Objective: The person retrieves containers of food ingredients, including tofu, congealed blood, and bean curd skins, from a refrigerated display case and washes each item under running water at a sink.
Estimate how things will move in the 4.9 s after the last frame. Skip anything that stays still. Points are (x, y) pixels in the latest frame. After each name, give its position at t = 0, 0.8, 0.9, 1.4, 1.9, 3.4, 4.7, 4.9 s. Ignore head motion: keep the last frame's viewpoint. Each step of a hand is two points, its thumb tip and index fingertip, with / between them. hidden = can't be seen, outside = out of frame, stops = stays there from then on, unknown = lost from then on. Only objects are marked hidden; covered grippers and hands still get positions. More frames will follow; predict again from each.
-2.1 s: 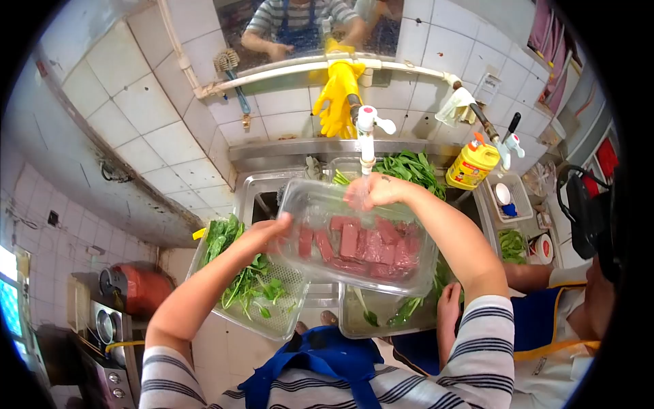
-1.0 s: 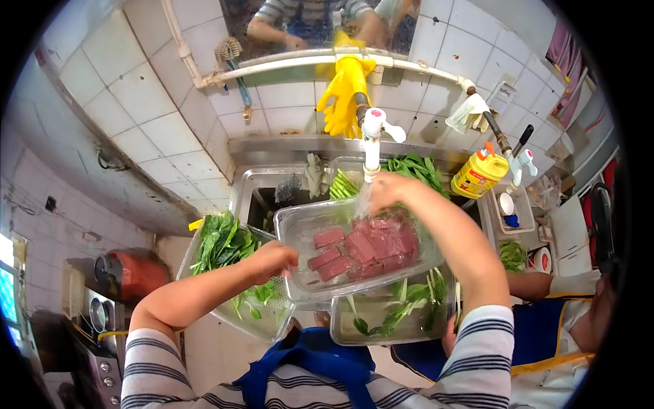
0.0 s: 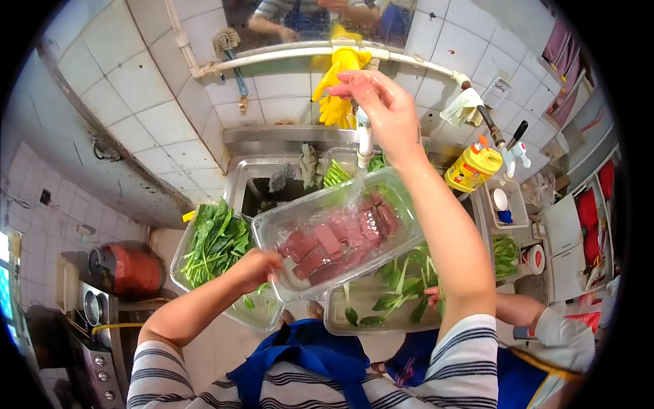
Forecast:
clear container of congealed blood slices: (335, 235) (320, 230) (319, 229) (304, 232) (373, 314) (539, 334) (578, 350) (581, 349)
white tap handle with red dot: (363, 112) (368, 115) (368, 115) (400, 131) (452, 164) hidden hidden hidden
left hand: (277, 262)/(277, 265) (266, 252)/(266, 253) (266, 248)/(265, 250) (249, 245)/(250, 248) (289, 326)/(288, 326) (531, 327)/(528, 328) (578, 339)/(577, 340) (581, 337)/(580, 338)
right hand: (355, 80)/(342, 80) (361, 81)/(358, 99) (361, 80)/(359, 99) (365, 81)/(365, 93) (466, 338)/(493, 330) (538, 350)/(537, 345) (575, 359)/(574, 361) (580, 356)/(579, 358)

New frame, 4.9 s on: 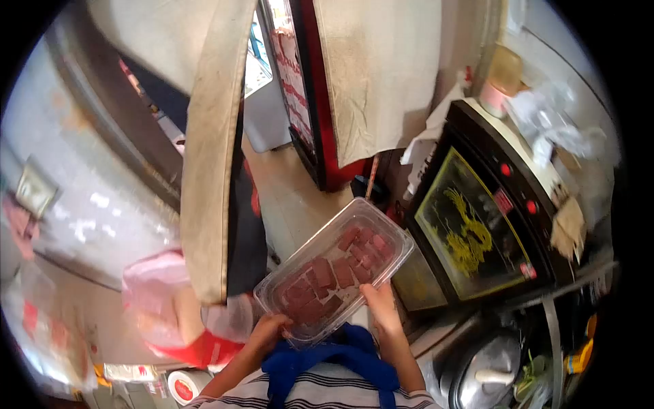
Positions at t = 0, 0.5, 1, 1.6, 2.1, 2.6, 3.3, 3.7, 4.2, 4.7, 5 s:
clear container of congealed blood slices: (333, 272) (292, 171) (255, 121) (224, 91) (219, 73) (222, 65) (238, 40) (253, 31) (265, 28) stops
left hand: (289, 317)/(291, 318) (282, 206)/(282, 210) (256, 135)/(257, 136) (218, 99)/(219, 102) (212, 76)/(213, 77) (206, 72)/(206, 73) (224, 44)/(225, 44) (244, 34)/(245, 34) (260, 24)/(261, 24) (263, 29)/(264, 29) (262, 30)/(263, 30)
right hand: (365, 284)/(373, 261) (314, 164)/(314, 157) (268, 105)/(265, 105) (231, 77)/(233, 78) (226, 67)/(228, 67) (226, 59)/(229, 59) (233, 37)/(241, 35) (244, 31)/(252, 28) (259, 23)/(262, 24) (262, 28)/(267, 25) (262, 30)/(265, 27)

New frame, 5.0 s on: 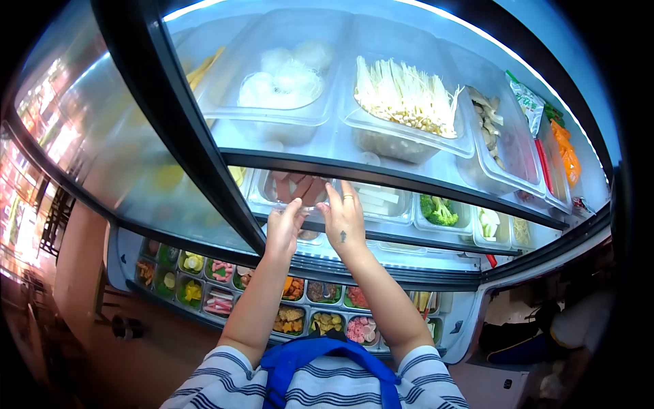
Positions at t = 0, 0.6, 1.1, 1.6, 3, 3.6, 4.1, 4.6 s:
clear container of congealed blood slices: (296, 191) (299, 173) stops
clear container of bean curd skins: (355, 233) (355, 233) (355, 233) (346, 232) (353, 290) (367, 326) (390, 330) (395, 309)
black-framed sliding glass door: (128, 153) (128, 153) (128, 153) (128, 153) (147, 173) (155, 168) (216, 168) (225, 175)
left hand: (296, 201)/(298, 199) (265, 299)/(262, 288) (275, 343)/(269, 331) (267, 364)/(261, 356) (243, 238)/(233, 230) (268, 240)/(257, 249) (339, 251)/(325, 258) (342, 253)/(328, 257)
right hand: (322, 206)/(331, 186) (342, 319)/(344, 306) (341, 287)/(342, 287) (353, 231)/(350, 234) (361, 331)/(358, 331) (382, 370)/(381, 371) (397, 371)/(396, 371) (398, 348)/(396, 348)

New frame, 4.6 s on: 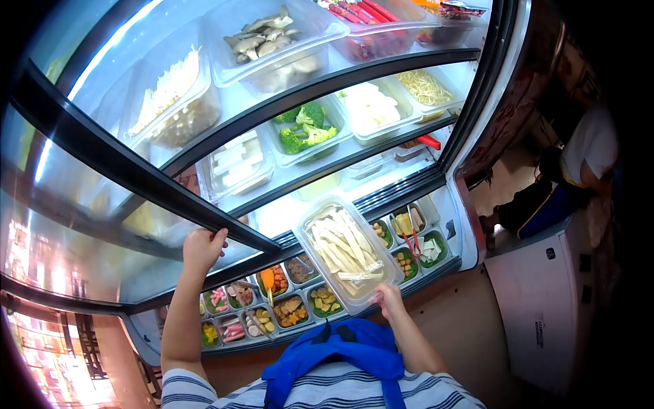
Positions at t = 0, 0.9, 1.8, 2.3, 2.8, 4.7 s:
clear container of bean curd skins: (346, 251) (450, 284) (554, 295) (577, 250) (580, 204) (563, 110)
black-framed sliding glass door: (107, 230) (180, 202) (453, 116) (490, 106) (503, 129) hidden
left hand: (225, 231)/(223, 241) (308, 203)/(303, 208) (435, 137)/(435, 142) (454, 125)/(450, 120) (527, 205)/(519, 208) (556, 118)/(556, 119)
right hand: (378, 287)/(376, 288) (454, 324)/(449, 328) (538, 339)/(535, 340) (569, 295)/(566, 295) (578, 244)/(577, 246) (586, 105)/(588, 105)

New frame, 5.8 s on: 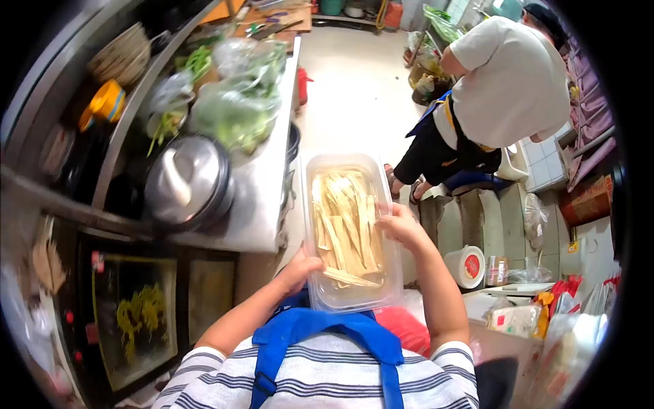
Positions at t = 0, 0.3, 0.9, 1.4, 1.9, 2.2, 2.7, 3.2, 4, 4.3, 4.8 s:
clear container of bean curd skins: (349, 231) (383, 137) (405, 55) (401, 20) outside outside (434, 2) (444, 5) (456, 7) stops
left hand: (322, 268)/(327, 240) (334, 137)/(328, 136) (395, 61)/(398, 72) (396, 22)/(397, 26) outside/(394, 1) outside outside outside outside outside (461, 1)/outside
right hand: (377, 220)/(374, 212) (410, 138)/(405, 131) (420, 64)/(418, 63) (412, 28)/(411, 28) (415, 2)/(414, 6) outside (436, 5)/(442, 10) (446, 9)/(452, 16) (456, 11)/(460, 20) stops

